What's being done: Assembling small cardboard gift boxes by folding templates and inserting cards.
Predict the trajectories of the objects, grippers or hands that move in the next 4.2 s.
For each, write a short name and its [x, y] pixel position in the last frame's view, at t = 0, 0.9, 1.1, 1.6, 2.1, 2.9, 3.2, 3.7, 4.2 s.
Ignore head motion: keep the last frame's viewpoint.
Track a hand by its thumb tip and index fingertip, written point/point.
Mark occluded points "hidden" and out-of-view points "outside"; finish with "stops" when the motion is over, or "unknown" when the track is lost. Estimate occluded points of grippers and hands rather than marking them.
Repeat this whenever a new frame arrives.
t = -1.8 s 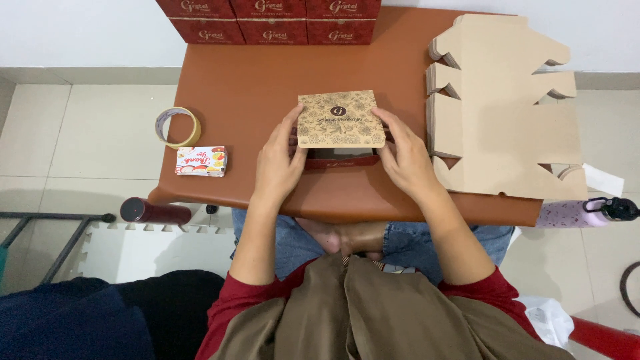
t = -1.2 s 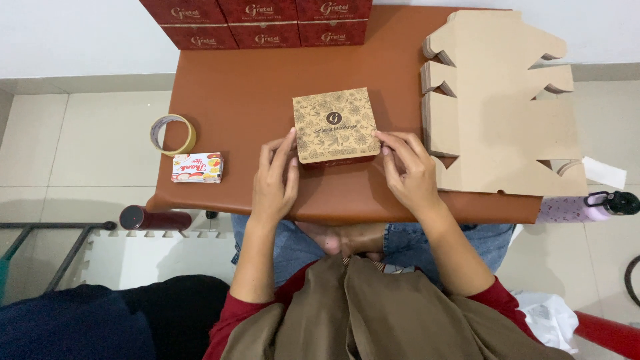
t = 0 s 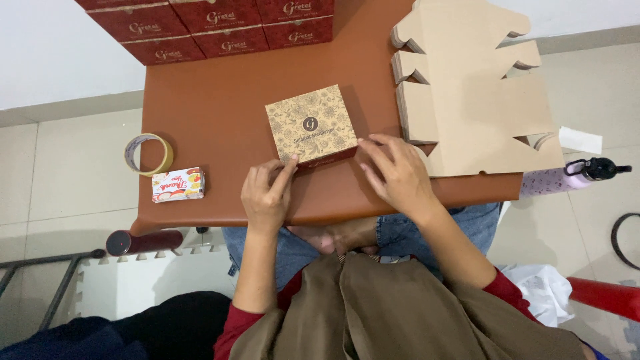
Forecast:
assembled red and tan gift box: [311, 127] [311, 126] [311, 126] [311, 126] [315, 120] [369, 19] [362, 2] outside [357, 13]
stack of flat cardboard templates: [472, 88] [473, 93] [479, 106] [490, 125] [483, 127] stops
left hand: [292, 165]/[294, 160] [290, 164]/[293, 156] [291, 165]/[293, 156] [289, 165]/[291, 155] [302, 163]/[270, 126] [343, 53]/[344, 25] [338, 32]/[342, 17] [330, 30]/[339, 8] [352, 78]/[355, 59]
right hand: [365, 162]/[362, 142] [399, 187]/[414, 150] [407, 203]/[422, 168] [422, 230]/[433, 194] [374, 161]/[366, 110] [400, 49]/[393, 21] [393, 31]/[386, 7] [392, 25]/[387, 1] [430, 62]/[433, 27]

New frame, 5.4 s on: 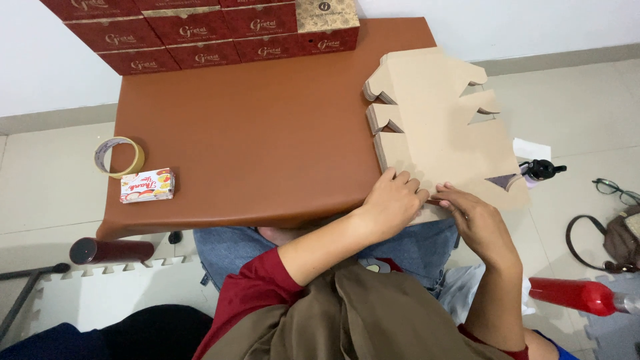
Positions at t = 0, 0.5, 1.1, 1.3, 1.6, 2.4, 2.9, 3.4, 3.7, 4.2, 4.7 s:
foldable red and tan box template: [443, 128] [451, 112] [279, 142] [280, 138] [281, 135] [277, 135] [284, 173] [286, 155] [285, 152] [286, 152] [287, 167]
left hand: [415, 211]/[417, 193] [458, 158]/[470, 147] [245, 209]/[251, 207] [238, 196]/[240, 191] [243, 194]/[242, 179] [262, 232]/[246, 177] [231, 228]/[237, 221] [243, 178]/[218, 157] [234, 176]/[216, 159] [229, 169]/[218, 152] [277, 148]/[262, 110]
right hand: [443, 203]/[436, 197] [507, 176]/[503, 149] [335, 199]/[322, 196] [326, 185]/[322, 176] [316, 191]/[312, 166] [303, 200]/[309, 160] [357, 220]/[343, 212] [334, 188]/[324, 174] [260, 212]/[259, 179] [299, 162]/[304, 138] [303, 200]/[321, 173]

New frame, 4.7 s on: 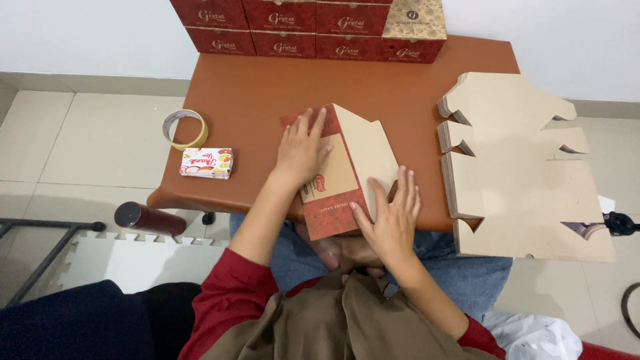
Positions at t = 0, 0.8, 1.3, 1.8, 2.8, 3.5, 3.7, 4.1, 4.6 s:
foldable red and tan box template: [338, 170] [333, 167] [333, 171] [333, 163] [316, 168] [344, 114] [341, 108] [347, 117] [342, 122]
left hand: [329, 150]/[323, 111] [353, 180]/[355, 160] [365, 198]/[356, 182] [295, 185]/[286, 162] [293, 183]/[283, 160] [341, 181]/[334, 147] [313, 174]/[299, 130] [295, 181]/[301, 185] [328, 207]/[329, 197]
right hand: [350, 204]/[372, 181] [358, 141]/[362, 121] [390, 168]/[384, 154] [389, 162]/[392, 122] [320, 210]/[339, 155] [396, 88]/[408, 54] [382, 147]/[386, 134] [407, 187]/[400, 186] [389, 202]/[386, 193]

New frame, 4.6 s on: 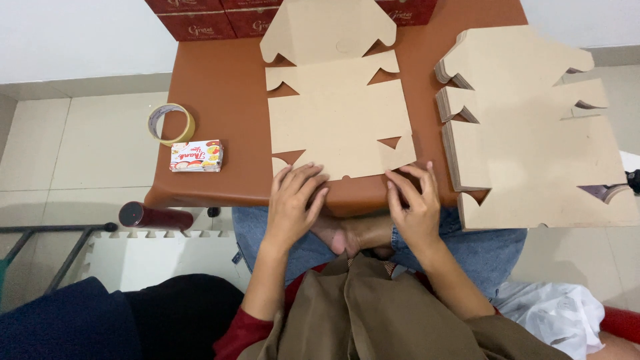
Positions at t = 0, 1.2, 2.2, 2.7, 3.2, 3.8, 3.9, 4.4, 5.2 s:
foldable red and tan box template: [337, 98] [338, 92] [333, 92] [333, 89] [332, 90] [340, 138] [341, 138] [343, 136] [345, 136]
left hand: [327, 189]/[328, 180] [305, 185]/[311, 177] [322, 160]/[285, 139] [328, 160]/[282, 139] [325, 169]/[282, 134] [317, 207]/[262, 181] [319, 210]/[265, 179] [325, 194]/[305, 159] [323, 144]/[301, 129]
right hand: [392, 181]/[388, 172] [380, 157]/[371, 148] [375, 155]/[382, 133] [369, 107]/[361, 95] [363, 107]/[358, 88] [357, 151]/[362, 129] [355, 151]/[363, 130] [353, 150]/[360, 129] [360, 149]/[380, 122]

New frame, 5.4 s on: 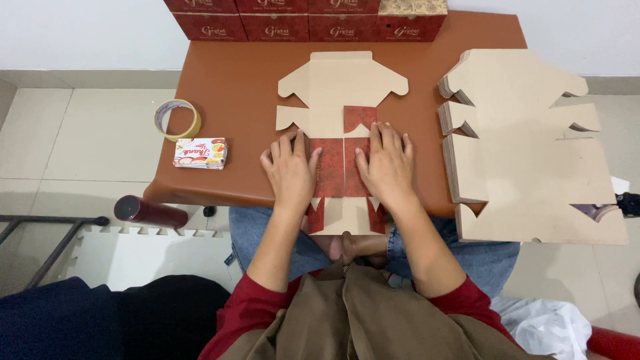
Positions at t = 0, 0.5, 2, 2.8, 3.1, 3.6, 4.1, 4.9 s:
foldable red and tan box template: [343, 143] [344, 143] [347, 146] [315, 97] [320, 94] [312, 89] [303, 86] [335, 130]
left hand: [321, 150]/[302, 134] [322, 151]/[311, 133] [332, 86]/[334, 73] [249, 98]/[237, 100] [314, 101]/[314, 77] [343, 111]/[346, 105] [342, 107]/[348, 116] [292, 159]/[302, 172]
right hand: [358, 152]/[373, 127] [366, 133]/[369, 113] [369, 87]/[367, 80] [394, 90]/[403, 84] [409, 128]/[407, 112] [384, 112]/[383, 111] [365, 109]/[367, 115] [394, 186]/[381, 194]

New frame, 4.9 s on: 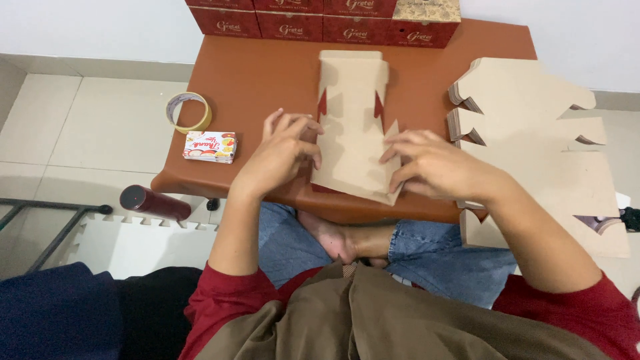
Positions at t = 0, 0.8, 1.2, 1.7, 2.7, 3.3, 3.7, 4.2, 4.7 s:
foldable red and tan box template: [352, 128] [364, 105] [365, 101] [364, 99] [350, 97] [352, 99] [360, 113] stops
left hand: [306, 154]/[315, 168] [330, 154]/[325, 155] [335, 149]/[330, 151] [345, 141]/[336, 139] [353, 145]/[342, 147] [358, 153]/[345, 153] [300, 132]/[318, 116] [319, 104]/[325, 107] [323, 120]/[330, 123]
right hand: [407, 187]/[394, 194] [362, 141]/[363, 139] [358, 138]/[356, 139] [419, 109]/[405, 98] [360, 129]/[365, 134] [360, 136]/[364, 142] [403, 112]/[397, 118] [348, 154]/[346, 158] [349, 154]/[349, 162]

